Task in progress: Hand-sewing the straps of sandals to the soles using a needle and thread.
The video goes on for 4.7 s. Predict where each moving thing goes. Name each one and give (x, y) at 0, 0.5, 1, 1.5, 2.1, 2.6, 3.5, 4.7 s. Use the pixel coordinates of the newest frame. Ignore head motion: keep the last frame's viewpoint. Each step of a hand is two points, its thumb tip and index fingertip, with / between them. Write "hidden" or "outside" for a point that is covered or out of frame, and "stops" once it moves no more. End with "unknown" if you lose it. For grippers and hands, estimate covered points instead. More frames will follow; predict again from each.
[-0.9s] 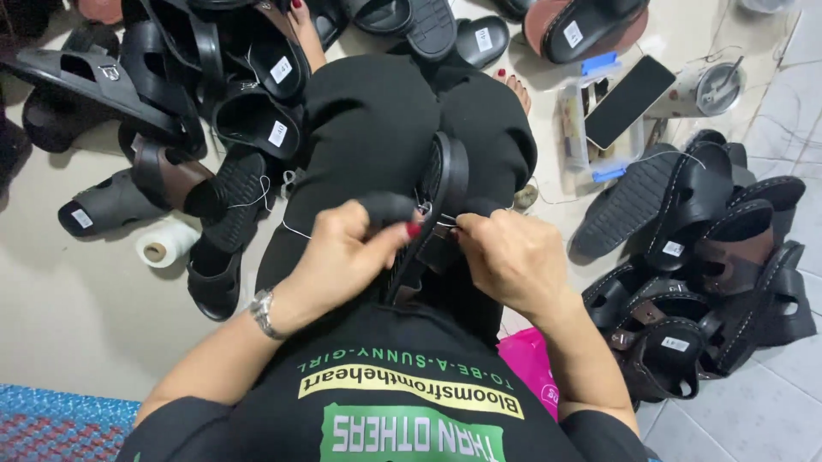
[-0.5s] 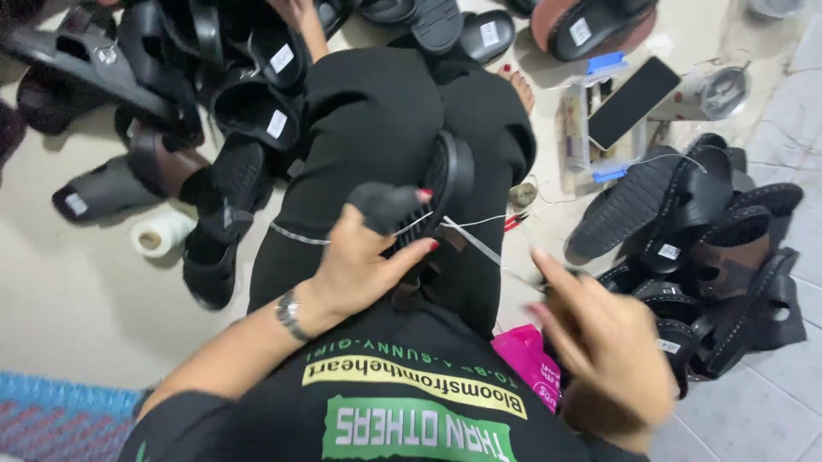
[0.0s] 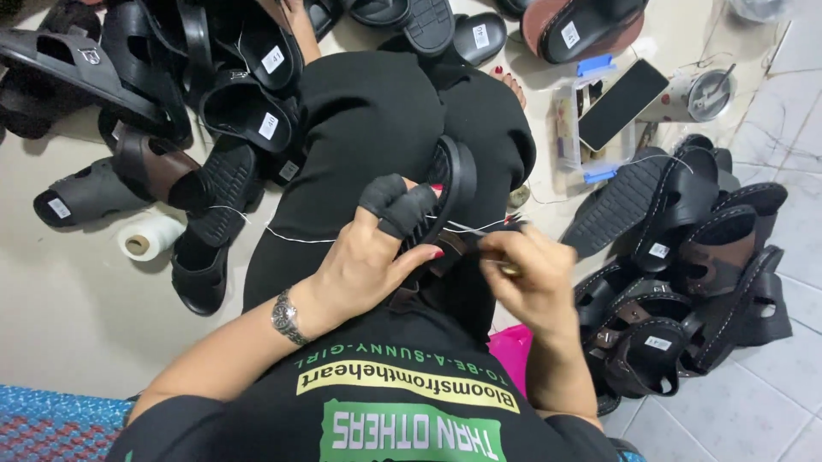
black sandal with brown straps: (437, 221) (445, 217) (451, 210) (451, 210) (451, 210) (451, 210) (439, 213) (431, 212)
wooden-handled sewing awl: (509, 267) (523, 190) (742, 293) (497, 250) (503, 196) (504, 234) (468, 221) (522, 236)
white sewing thread: (456, 228) (466, 213) (446, 210) (440, 208) (429, 195) (448, 224) (492, 192) (455, 217)
left hand: (440, 248)/(437, 191) (426, 244)/(429, 196) (215, 128)/(180, 114) (402, 271)/(368, 292) (368, 245)/(329, 276) (394, 239)/(413, 129) (422, 249)/(442, 155) (415, 248)/(411, 180)
right hand: (489, 256)/(486, 243) (510, 173)/(508, 164) (737, 255)/(708, 278) (473, 245)/(469, 243) (488, 167)/(486, 181) (497, 241)/(471, 211) (473, 239)/(450, 206) (489, 237)/(499, 215)

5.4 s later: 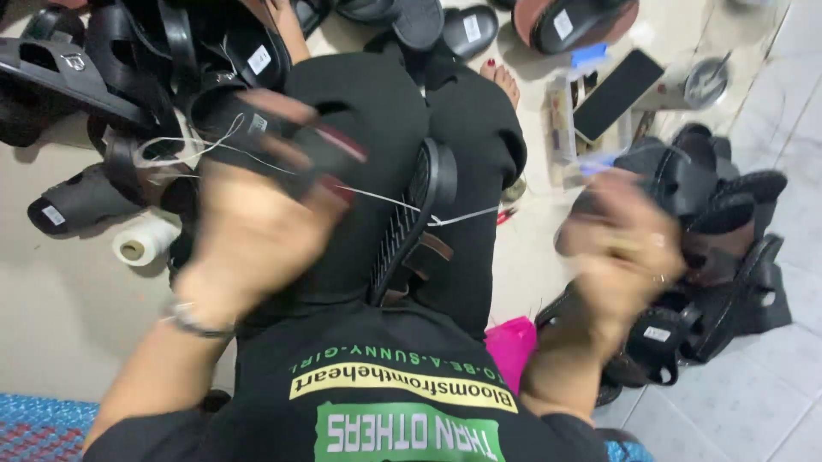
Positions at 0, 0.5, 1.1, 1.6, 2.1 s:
wooden-handled sewing awl: (623, 241) (531, 209) (494, 234) (452, 221) (465, 228)
white sewing thread: (434, 219) (446, 223) (429, 230) (472, 177) (433, 220)
left hand: (320, 193)/(316, 184) (423, 239)/(367, 244) (358, 233)/(354, 125) (404, 254)/(418, 164) (403, 246)/(412, 224)
right hand: (579, 232)/(604, 180) (549, 176)/(536, 183) (487, 245)/(457, 214) (460, 245)/(432, 209) (471, 236)/(468, 222)

